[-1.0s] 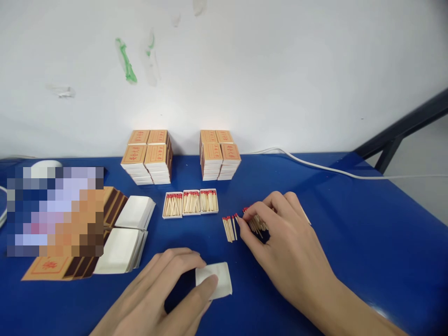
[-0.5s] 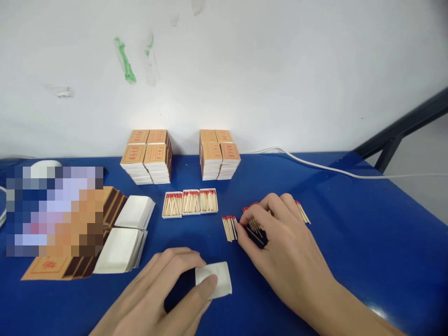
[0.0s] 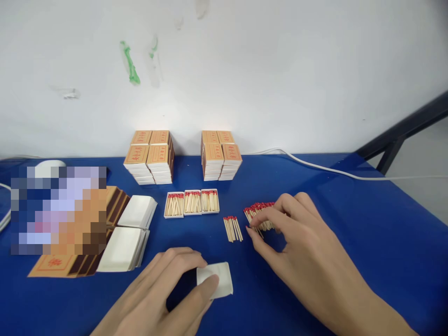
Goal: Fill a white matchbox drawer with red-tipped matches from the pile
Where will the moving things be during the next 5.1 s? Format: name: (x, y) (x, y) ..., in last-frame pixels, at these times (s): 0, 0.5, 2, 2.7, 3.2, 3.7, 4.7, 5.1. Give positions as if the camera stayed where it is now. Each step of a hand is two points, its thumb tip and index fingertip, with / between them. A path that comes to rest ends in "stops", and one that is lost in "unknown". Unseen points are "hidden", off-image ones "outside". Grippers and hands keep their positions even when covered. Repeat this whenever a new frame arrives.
right hand: (259, 225)/(260, 232) (248, 215)/(251, 221) (252, 222)/(259, 232) (251, 221)/(258, 232) (248, 221)/(256, 231) (252, 220)/(255, 227) (251, 222)/(254, 232) (250, 222)/(251, 231)

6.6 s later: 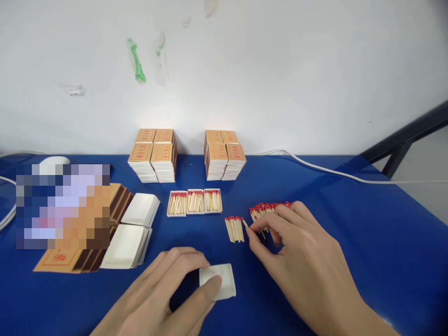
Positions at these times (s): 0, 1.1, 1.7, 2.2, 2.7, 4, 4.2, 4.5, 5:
left hand: (188, 286)/(224, 279) (187, 285)/(222, 281) (194, 286)/(224, 281) (189, 284)/(223, 280) (192, 288)/(224, 278) (187, 284)/(216, 283) (188, 284)/(220, 282) (187, 285)/(224, 279) (188, 289)/(224, 282)
right hand: (257, 227)/(261, 238) (253, 224)/(255, 234) (260, 219)/(258, 223) (259, 219)/(262, 231) (258, 224)/(260, 236) (257, 226)/(263, 238) (253, 223)/(259, 235) (251, 223)/(257, 235) (254, 220)/(258, 227)

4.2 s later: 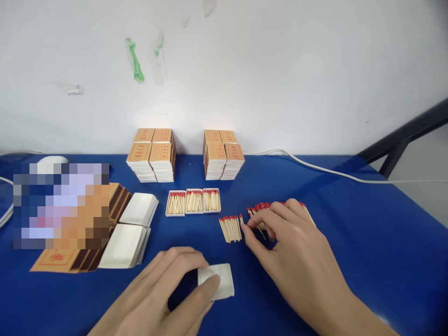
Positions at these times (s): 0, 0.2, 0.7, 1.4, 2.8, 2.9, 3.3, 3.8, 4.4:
right hand: (252, 223)/(257, 235) (250, 222)/(256, 234) (253, 220)/(256, 226) (253, 216)/(261, 229) (250, 225)/(254, 237) (252, 223)/(256, 234) (261, 218)/(264, 226) (275, 233)/(273, 243) (262, 219)/(264, 232)

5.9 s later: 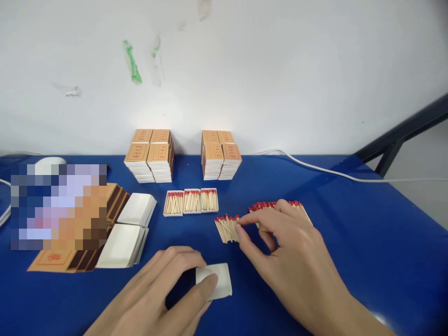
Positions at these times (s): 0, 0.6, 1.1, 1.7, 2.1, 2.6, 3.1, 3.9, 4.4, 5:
few red-tipped matches: hidden hidden hidden (254, 217) (248, 218) (246, 222) (244, 220) (242, 222) (235, 221) (229, 226)
left hand: (185, 287)/(216, 282) (194, 288)/(216, 272) (194, 287)/(217, 278) (191, 290)/(213, 275) (194, 285)/(215, 274) (192, 287)/(214, 274) (193, 289)/(219, 277) (192, 288)/(219, 276) (190, 290)/(215, 282) (189, 295)/(212, 288)
right hand: (243, 224)/(244, 231) (239, 227)/(240, 239) (237, 224)/(243, 241) (263, 219)/(262, 227) (262, 219)/(259, 226) (257, 226)/(259, 236) (260, 223)/(258, 236) (258, 226)/(256, 239) (247, 226)/(247, 238) (244, 228)/(241, 241)

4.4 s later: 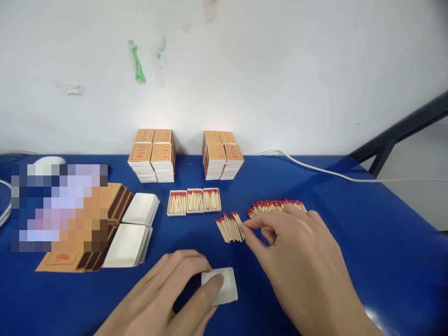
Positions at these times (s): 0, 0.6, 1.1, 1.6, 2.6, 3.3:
left hand: (197, 287)/(220, 279) (196, 291)/(218, 285) (198, 291)/(219, 281) (195, 295)/(218, 289) (194, 292)/(218, 286) (194, 291)/(218, 284)
right hand: (250, 225)/(251, 236) (247, 227)/(245, 239) (239, 225)/(241, 234) (234, 224)/(233, 239) (230, 221)/(229, 225) (227, 221)/(226, 230)

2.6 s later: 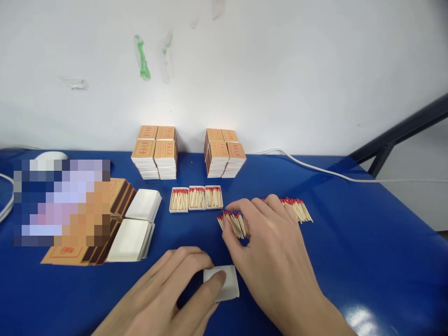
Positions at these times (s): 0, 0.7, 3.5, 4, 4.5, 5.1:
red-tipped match: hidden hidden (252, 224) (245, 218) (242, 221) hidden
right hand: (232, 218)/(230, 222) (229, 218)/(228, 226) (269, 222)/(265, 238) (256, 217)/(261, 231) (245, 217)/(250, 230) (248, 215)/(259, 238)

